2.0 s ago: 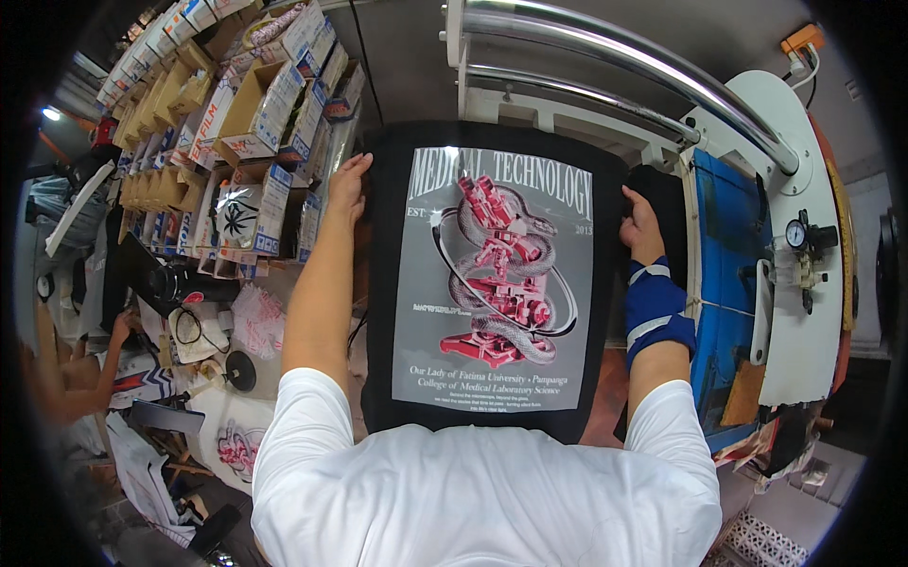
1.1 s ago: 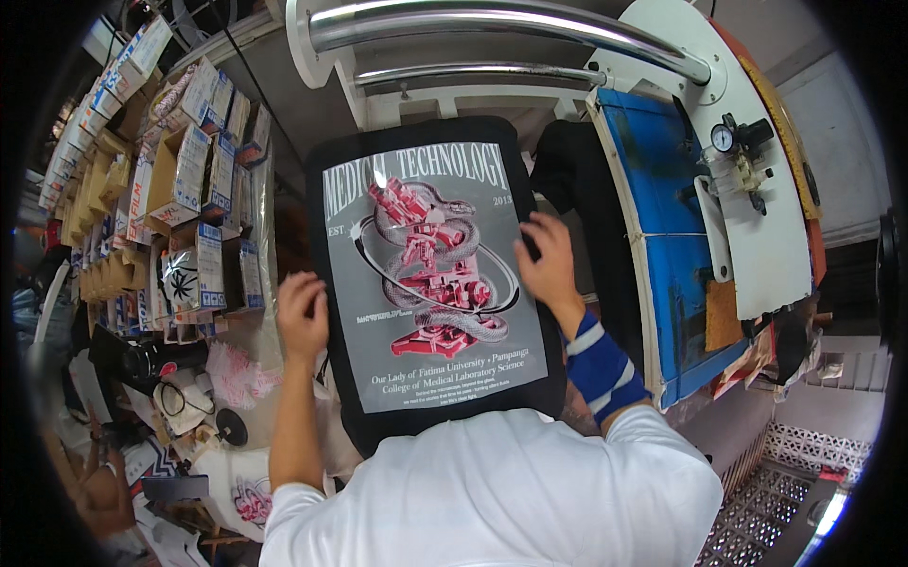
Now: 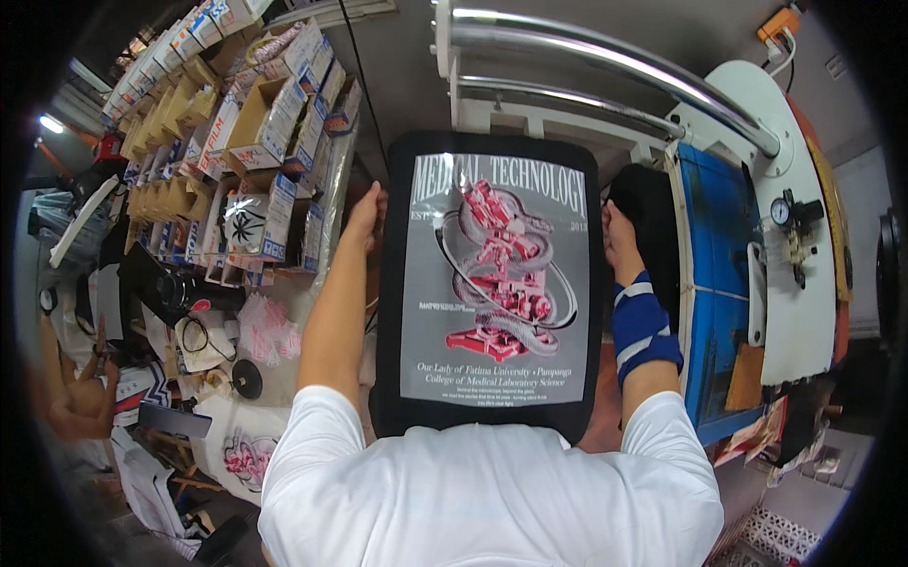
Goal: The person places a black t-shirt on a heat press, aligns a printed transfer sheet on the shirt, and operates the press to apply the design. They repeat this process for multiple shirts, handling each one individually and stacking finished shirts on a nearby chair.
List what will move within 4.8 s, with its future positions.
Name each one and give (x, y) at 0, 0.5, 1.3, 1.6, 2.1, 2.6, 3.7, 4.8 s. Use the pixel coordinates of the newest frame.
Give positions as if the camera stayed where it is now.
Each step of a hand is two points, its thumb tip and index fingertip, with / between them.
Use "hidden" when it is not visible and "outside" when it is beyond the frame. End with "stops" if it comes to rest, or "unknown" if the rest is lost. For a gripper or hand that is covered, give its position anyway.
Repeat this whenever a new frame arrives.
black t-shirt: (495, 281) (499, 282) (493, 287) (493, 287) (493, 287) (493, 287) (492, 291) (497, 300)
left hand: (384, 184)/(395, 193) (373, 164)/(371, 163) (382, 225)/(383, 217) (416, 311)/(415, 294) (429, 286)/(430, 273) (498, 179)/(501, 164) (358, 319)/(359, 316) (369, 348)/(364, 334)
right hand: (607, 207)/(601, 206) (618, 189)/(614, 189) (610, 245)/(609, 242) (568, 339)/(580, 321) (565, 341)/(577, 324) (562, 343)/(574, 325) (606, 328)/(595, 325) (606, 357)/(611, 347)

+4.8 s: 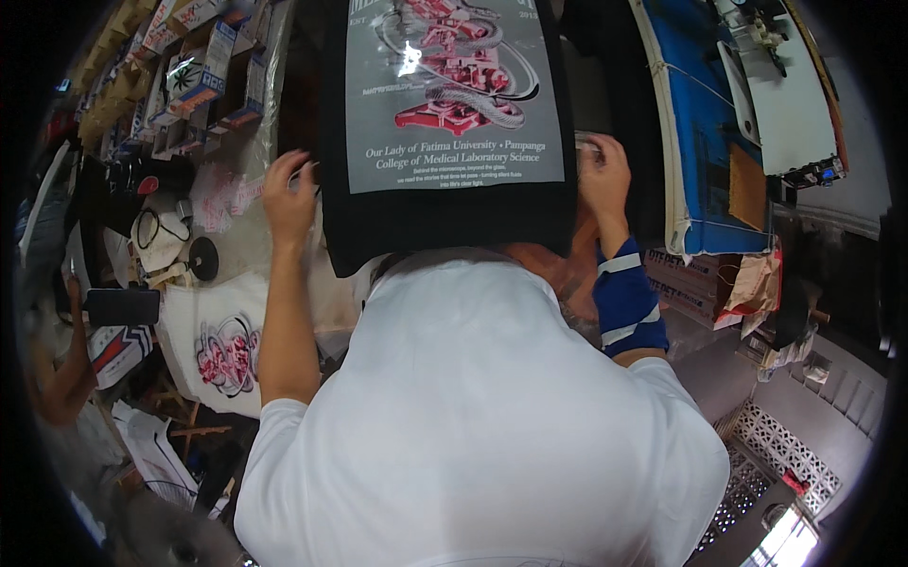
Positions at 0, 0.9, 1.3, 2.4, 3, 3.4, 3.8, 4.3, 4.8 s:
left hand: (313, 167)/(306, 155) (318, 152)/(328, 155) (285, 177)/(291, 172) (362, 149)/(356, 134) (359, 142)/(356, 128) (301, 167)/(308, 160) (283, 179)/(287, 174) (310, 171)/(308, 166) (450, 203)/(454, 185)
right hand: (583, 149)/(586, 140) (579, 143)/(564, 149) (598, 158)/(594, 155) (535, 148)/(545, 130) (540, 144)/(549, 127) (594, 148)/(585, 146) (599, 159)/(593, 156) (589, 162)/(588, 158) (486, 201)/(486, 187)

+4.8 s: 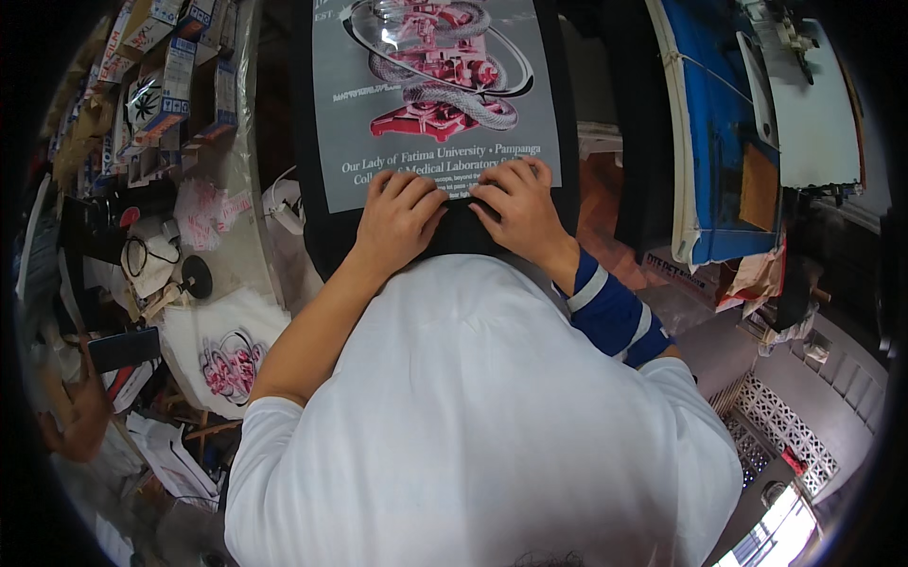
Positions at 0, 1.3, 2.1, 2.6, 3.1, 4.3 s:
black t-shirt: (437, 96) (437, 96) (417, 86) (433, 82) (428, 68) (435, 90)
printed transfer sheet with pink microscope design: (434, 74) (424, 54) (424, 54) (424, 54) (429, 59) (424, 63)
left hand: (440, 212)/(443, 195) outside (266, 28)/(261, 23) (271, 22)/(269, 9) (333, 174)/(330, 152) (291, 4)/(301, 14)
right hand: (478, 208)/(478, 194) (509, 22)/(516, 23) outside outside (532, 147)/(540, 124) outside

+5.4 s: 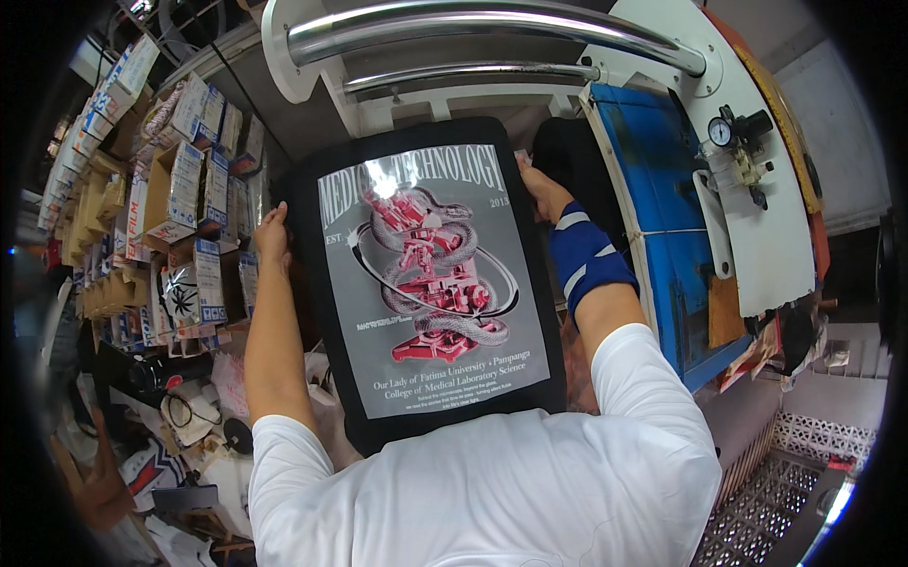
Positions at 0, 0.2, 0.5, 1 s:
black t-shirt: (423, 281) (430, 275) (428, 277) (443, 276)
right hand: (529, 158)/(509, 184) (548, 148)/(524, 157) (546, 139)/(543, 149) (551, 137)/(558, 148)

